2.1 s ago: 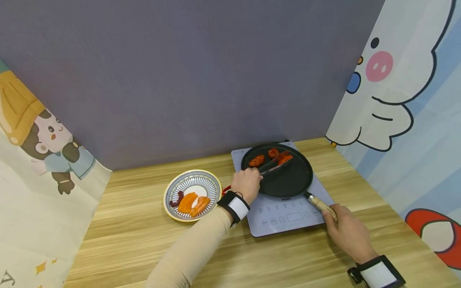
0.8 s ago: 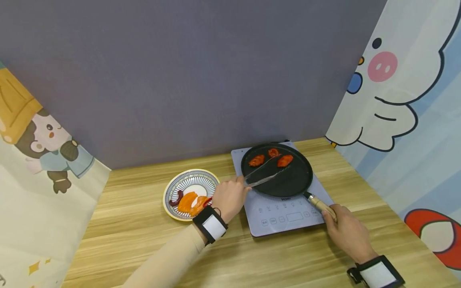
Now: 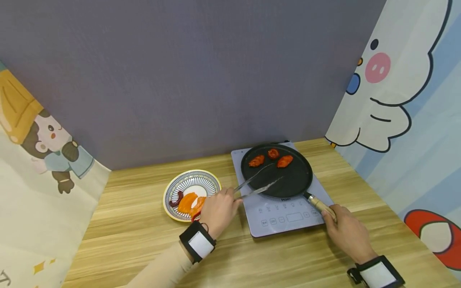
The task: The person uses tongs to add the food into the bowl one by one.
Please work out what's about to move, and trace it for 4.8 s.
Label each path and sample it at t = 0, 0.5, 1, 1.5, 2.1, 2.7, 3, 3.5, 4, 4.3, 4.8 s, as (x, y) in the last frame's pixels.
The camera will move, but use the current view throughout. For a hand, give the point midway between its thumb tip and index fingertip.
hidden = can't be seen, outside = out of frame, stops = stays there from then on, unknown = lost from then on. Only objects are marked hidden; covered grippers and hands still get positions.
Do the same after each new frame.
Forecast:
metal tongs with red handle: (241, 191) (235, 198) (227, 204) (216, 211) (199, 217) (182, 222) (177, 224) (173, 225) (172, 225) (171, 225) (174, 221)
left hand: (238, 200) (232, 207) (225, 214) (214, 220) (199, 226) (181, 232) (176, 233) (170, 236) (168, 237) (167, 238) (171, 234)

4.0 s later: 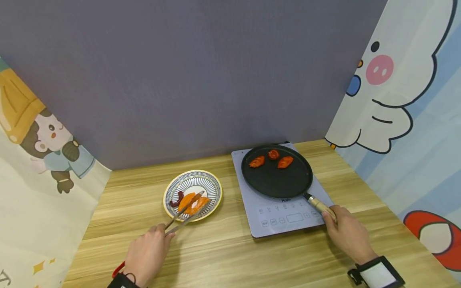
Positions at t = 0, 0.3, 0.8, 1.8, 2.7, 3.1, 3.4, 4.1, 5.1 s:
orange and white striped meat slice: (200, 206) (198, 205) (198, 203) (202, 202) (203, 197) (203, 196) (203, 196) (203, 193) (202, 191)

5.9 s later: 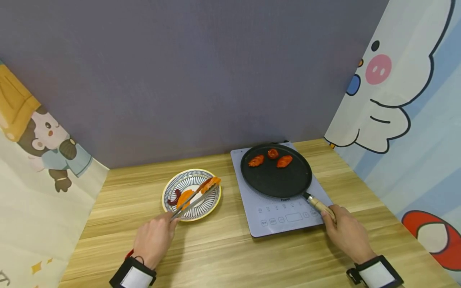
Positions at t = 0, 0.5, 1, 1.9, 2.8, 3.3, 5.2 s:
metal tongs with red handle: (179, 212) (186, 208) (192, 205) (203, 198) (219, 190) (228, 188) (238, 185)
orange and white striped meat slice: (210, 185) (217, 183) (225, 180) (235, 172) (250, 168) (258, 168) (265, 170)
left hand: (176, 223) (181, 220) (189, 217) (200, 210) (215, 202) (223, 199) (233, 193)

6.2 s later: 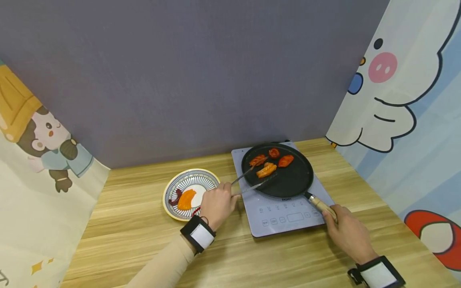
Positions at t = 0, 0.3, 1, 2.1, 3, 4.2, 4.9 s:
metal tongs with red handle: (239, 186) (236, 192) (231, 198) (203, 216) (179, 222) (162, 223) (162, 221)
left hand: (235, 195) (234, 198) (229, 206) (202, 221) (177, 227) (158, 235) (157, 236)

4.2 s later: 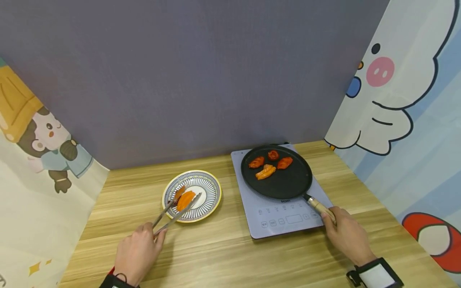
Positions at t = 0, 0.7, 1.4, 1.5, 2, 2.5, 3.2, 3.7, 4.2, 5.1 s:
metal tongs with red handle: (161, 224) (161, 222) (165, 219) (166, 218) (164, 224) (164, 223) (171, 218) (173, 216) (173, 216) (187, 209)
plain orange meat slice: (185, 201) (185, 200) (188, 199) (188, 198) (190, 199) (190, 198) (198, 194) (201, 193) (201, 193) (218, 182)
left hand: (157, 236) (156, 237) (161, 232) (162, 232) (158, 239) (159, 237) (167, 231) (170, 230) (169, 229) (185, 219)

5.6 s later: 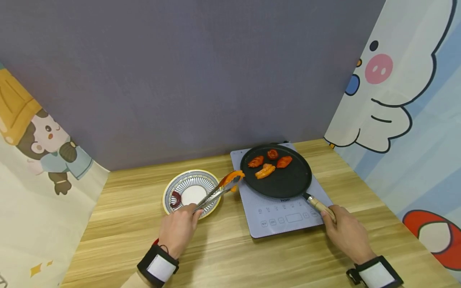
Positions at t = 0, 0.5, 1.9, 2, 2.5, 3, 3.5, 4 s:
metal tongs with red handle: (203, 203) (216, 199) (256, 190) (258, 190) (264, 184) (269, 182) stops
plain orange meat slice: (233, 178) (246, 177) (285, 176) (287, 175) (291, 172) (295, 170) stops
left hand: (200, 215) (214, 212) (250, 203) (252, 202) (260, 193) (266, 190) stops

